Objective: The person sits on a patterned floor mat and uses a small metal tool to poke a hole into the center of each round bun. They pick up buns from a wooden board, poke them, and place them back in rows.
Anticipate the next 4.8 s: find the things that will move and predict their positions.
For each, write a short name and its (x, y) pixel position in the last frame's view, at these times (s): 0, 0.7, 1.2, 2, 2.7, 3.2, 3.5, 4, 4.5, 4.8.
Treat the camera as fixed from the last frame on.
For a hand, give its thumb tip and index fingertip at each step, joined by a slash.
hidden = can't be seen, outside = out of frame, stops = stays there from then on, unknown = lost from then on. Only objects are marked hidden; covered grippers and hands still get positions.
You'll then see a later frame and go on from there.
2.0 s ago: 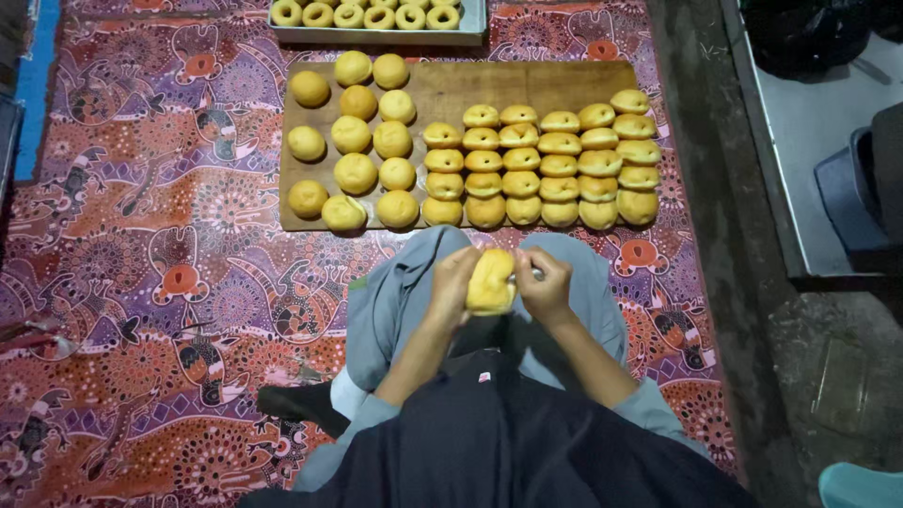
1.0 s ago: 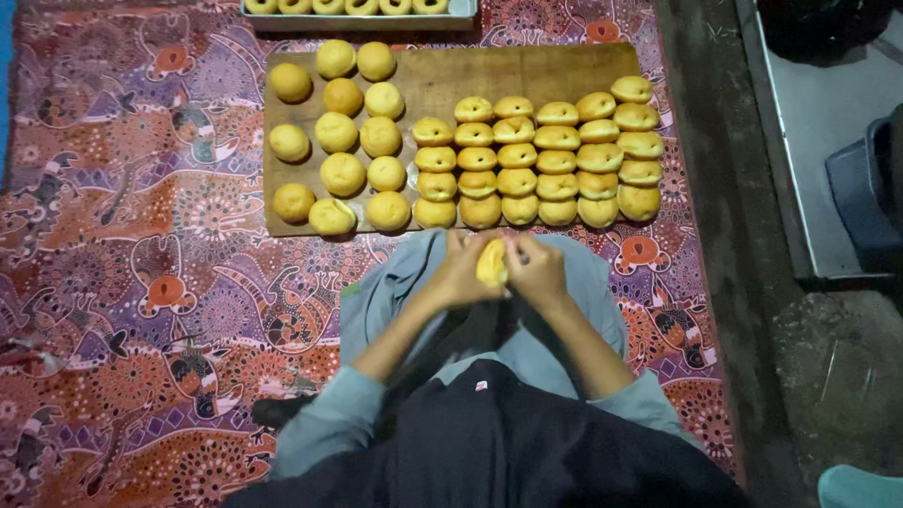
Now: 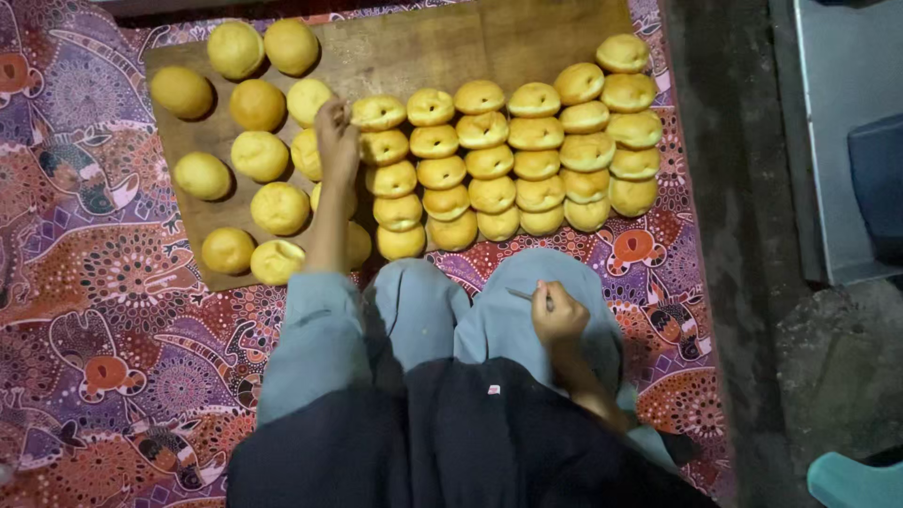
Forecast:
small metal poking tool: (529, 296) (502, 310) (471, 408) (502, 387) (476, 338) (542, 289) (524, 303) (510, 306) (473, 361) (505, 410)
round yellow bun: (354, 244) (346, 270) (419, 349) (468, 355) (448, 330) (348, 232) (356, 228) (358, 239) stops
round yellow bun: (340, 195) (340, 195) (340, 195) (340, 195) (340, 195) (340, 195) (340, 195) (335, 181) (409, 340) (461, 387)
left hand: (355, 123)/(343, 102) (340, 280)/(322, 263) (398, 372)/(402, 347) (447, 370)/(452, 350) (475, 365)/(433, 326) (342, 257)/(342, 230) (353, 255)/(358, 229) (342, 191)/(318, 168) (377, 329)/(393, 314) (471, 373)/(474, 361)
right hand: (541, 283)/(543, 292) (515, 296)/(513, 299) (476, 396)/(481, 396) (494, 368)/(499, 372) (455, 325)/(466, 330) (531, 274)/(531, 282) (536, 280)/(536, 290) (521, 287)/(522, 295) (494, 350)/(489, 345) (498, 392)/(499, 389)

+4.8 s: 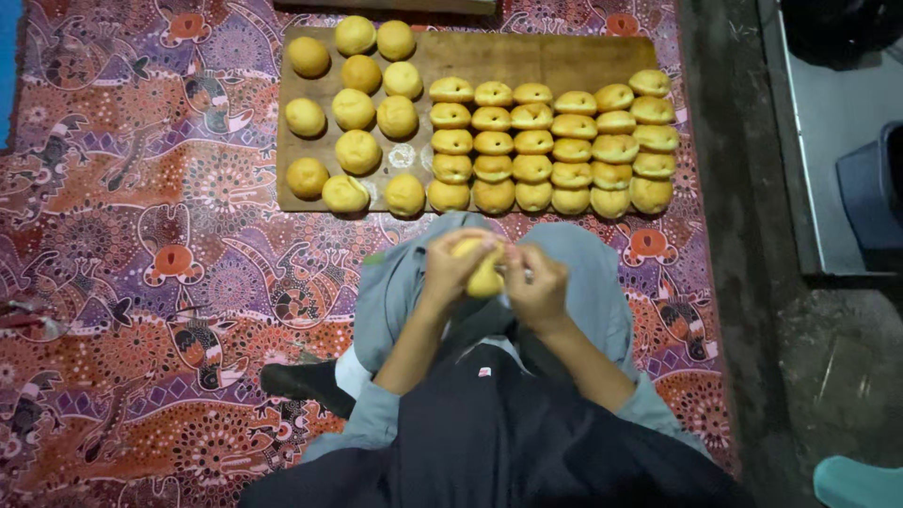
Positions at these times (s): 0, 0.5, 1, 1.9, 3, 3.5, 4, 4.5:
small metal poking tool: (518, 271) (533, 279) (512, 273) (516, 224) (487, 210) (510, 267) (527, 272) (528, 273)
round yellow bun: (480, 268) (497, 284) (478, 285) (406, 163) stops
round yellow bun: (397, 117) (397, 117) (397, 117) (397, 117) (410, 185) (474, 265) (493, 278) (490, 285)
left hand: (492, 241)/(496, 237) (500, 246)/(515, 252) (472, 243)/(481, 243) (400, 164)/(406, 142) (386, 163)/(396, 156) (488, 245)/(490, 232) (495, 250)/(502, 245) (496, 255)/(503, 252)
right hand: (515, 247)/(515, 254) (520, 257)/(520, 261) (493, 258)/(493, 268) (526, 205)/(527, 216) (502, 195)/(498, 200) (498, 241)/(501, 250) (516, 250)/(518, 257) (509, 257)/(509, 270)

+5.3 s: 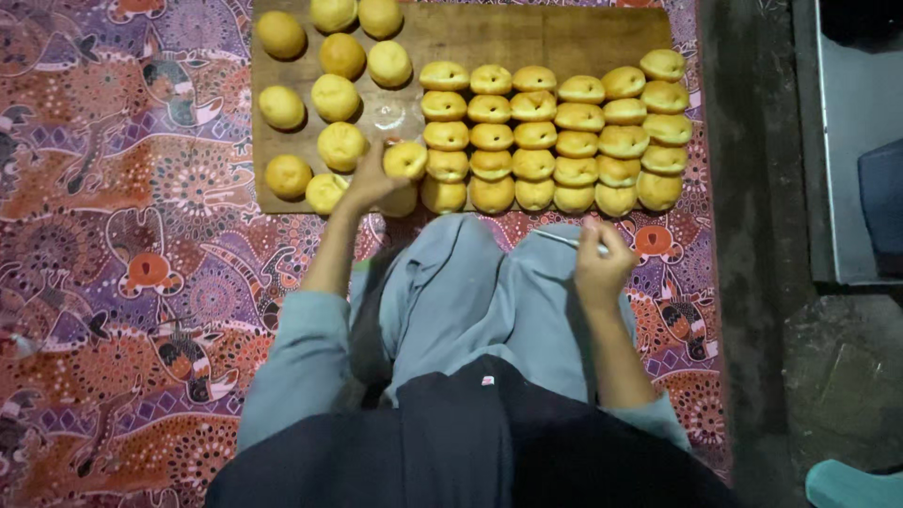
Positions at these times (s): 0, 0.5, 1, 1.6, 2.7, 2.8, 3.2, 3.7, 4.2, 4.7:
small metal poking tool: (569, 241) (555, 263) (543, 269) (537, 271) (530, 246) (530, 247) (502, 241) (539, 334) (543, 317) (507, 287)
round yellow bun: (405, 159) (407, 137) stops
round pale yellow bun: (388, 63) (388, 63) (388, 63) (388, 63) (398, 55) (391, 60) (437, 223) (499, 324) (509, 322) (484, 301)
left hand: (409, 177)/(396, 138) (403, 161)/(396, 111) (418, 205)/(381, 166) (422, 168)/(380, 120) (404, 71)/(380, 42) (407, 67)/(371, 38) (405, 201)/(424, 191) (514, 306)/(513, 291) (497, 296)/(506, 285) (479, 277)/(481, 266)
right hand: (588, 224)/(583, 231) (570, 246)/(568, 255) (557, 254)/(557, 260) (549, 255)/(552, 264) (541, 240)/(543, 245) (542, 237)/(543, 241) (525, 231)/(519, 233) (528, 309)/(532, 316) (531, 296)/(539, 313) (493, 272)/(502, 283)

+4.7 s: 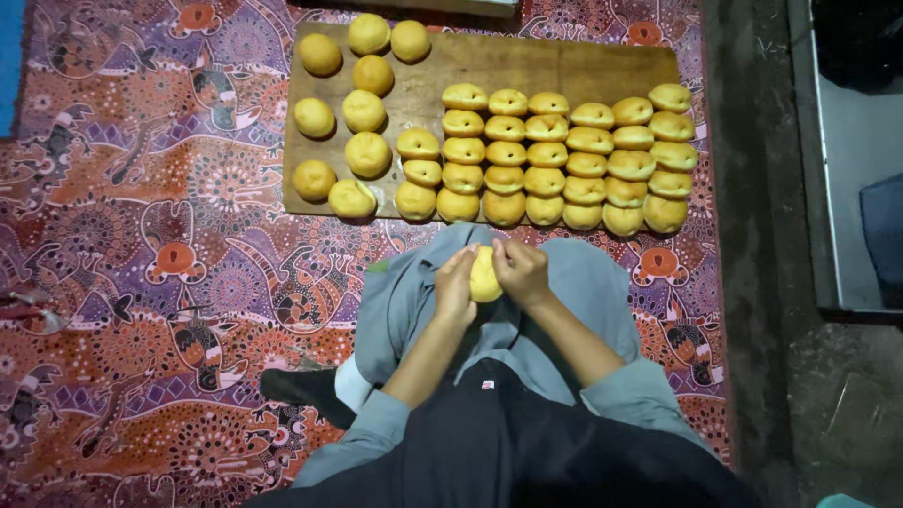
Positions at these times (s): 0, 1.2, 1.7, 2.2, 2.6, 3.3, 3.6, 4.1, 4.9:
small metal poking tool: (506, 258) (574, 244) (579, 230) (566, 228) (527, 245) (550, 298) (536, 278) (509, 227) (550, 211)
round pale yellow bun: (484, 274) (422, 99) stops
round golden bun: (409, 41) (409, 41) (404, 45) (429, 121) (474, 235) (513, 301) (495, 289) (483, 237) (422, 65)
left hand: (480, 250)/(483, 243) (411, 120)/(411, 105) (407, 52)/(383, 27) (408, 114)/(414, 105) (451, 214)/(462, 203) (505, 265)/(517, 259) (490, 255)/(502, 251) (501, 261)/(475, 211) (405, 74)/(405, 44)
right hand: (494, 243)/(501, 255) (587, 230)/(587, 247) (596, 218)/(592, 229) (581, 213)/(577, 220) (551, 228)/(542, 237) (539, 275)/(538, 285) (516, 261)/(513, 269) (496, 210)/(503, 221) (564, 194)/(561, 203)

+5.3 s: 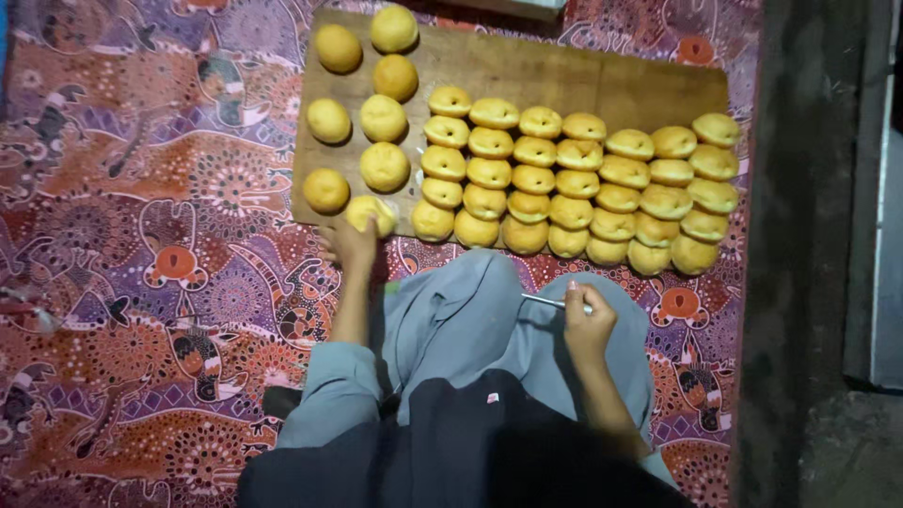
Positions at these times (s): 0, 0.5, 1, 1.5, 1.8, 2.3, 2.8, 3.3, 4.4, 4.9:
small metal poking tool: (555, 302) (536, 337) (562, 401) (561, 388) (572, 380) (558, 350) (543, 340) (587, 323) (572, 328) (529, 337)
creased yellow bun: (370, 216) (454, 285) (510, 348) (511, 363) (528, 353) (518, 338) (507, 337) (452, 302) (387, 227) (387, 227)
round yellow bun: (384, 167) (384, 167) (384, 167) (384, 167) (384, 167) (384, 167) (384, 167) (384, 167) (401, 160) (453, 297)
left hand: (365, 216)/(337, 213) (427, 284)/(432, 266) (518, 361)/(515, 331) (508, 347)/(515, 331) (510, 339)/(524, 326) (505, 322)/(517, 310) (501, 317)/(508, 303) (458, 339)/(456, 282) (406, 168)/(383, 151) (421, 284)/(441, 267)
right hand: (573, 284)/(566, 297) (561, 327)/(553, 327) (577, 384)/(574, 389) (553, 366)/(549, 369) (567, 354)/(565, 355) (550, 328)/(549, 332) (532, 318)/(534, 325) (610, 304)/(602, 309) (587, 314)/(590, 323) (551, 327)/(547, 331)

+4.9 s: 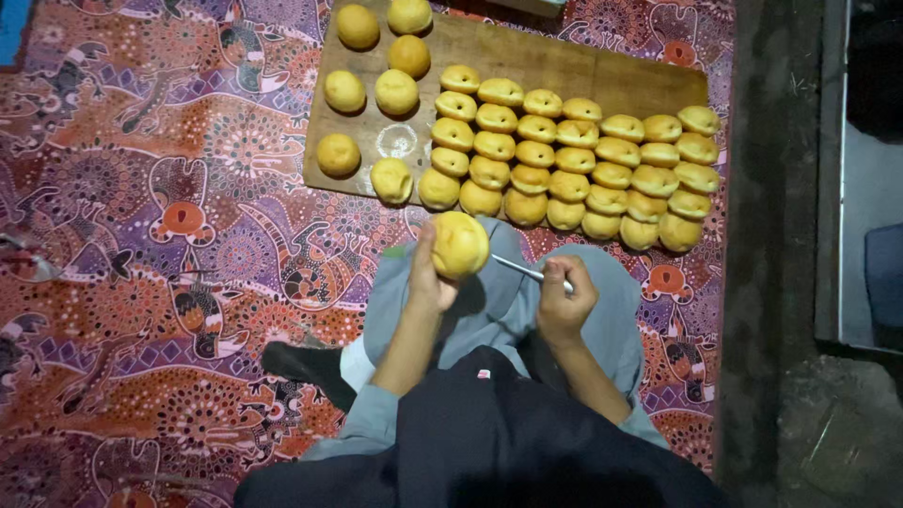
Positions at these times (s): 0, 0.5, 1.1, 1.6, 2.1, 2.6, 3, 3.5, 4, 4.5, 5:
small metal poking tool: (531, 272) (555, 325) (546, 369) (554, 338) (560, 313) (608, 287) (591, 300) (548, 290) (551, 277) (546, 295) (595, 342)
round yellow bun: (457, 244) (510, 312) (511, 343) (519, 336) (517, 316) (419, 206) (404, 166) stops
round yellow bun: (395, 92) (395, 92) (395, 92) (395, 92) (395, 92) (395, 92) (395, 92) (401, 108) (411, 131) (478, 269) (547, 350)
left hand: (429, 227)/(447, 217) (504, 288)/(505, 268) (495, 300)/(520, 298) (506, 303)/(518, 292) (527, 319)/(507, 271) (422, 225)/(418, 188) (389, 176)/(408, 160) (392, 113)/(376, 103) (401, 135)/(385, 126) (446, 252)/(466, 236) (506, 344)/(516, 271)
right hand: (552, 261)/(547, 268) (559, 308)/(553, 306) (553, 372)/(574, 376) (545, 332)/(560, 344) (550, 286)/(550, 295) (633, 267)/(623, 281) (611, 286)/(604, 299) (564, 273)/(562, 285) (565, 262)/(559, 274) (565, 284)/(561, 291) (620, 326)/(608, 336)

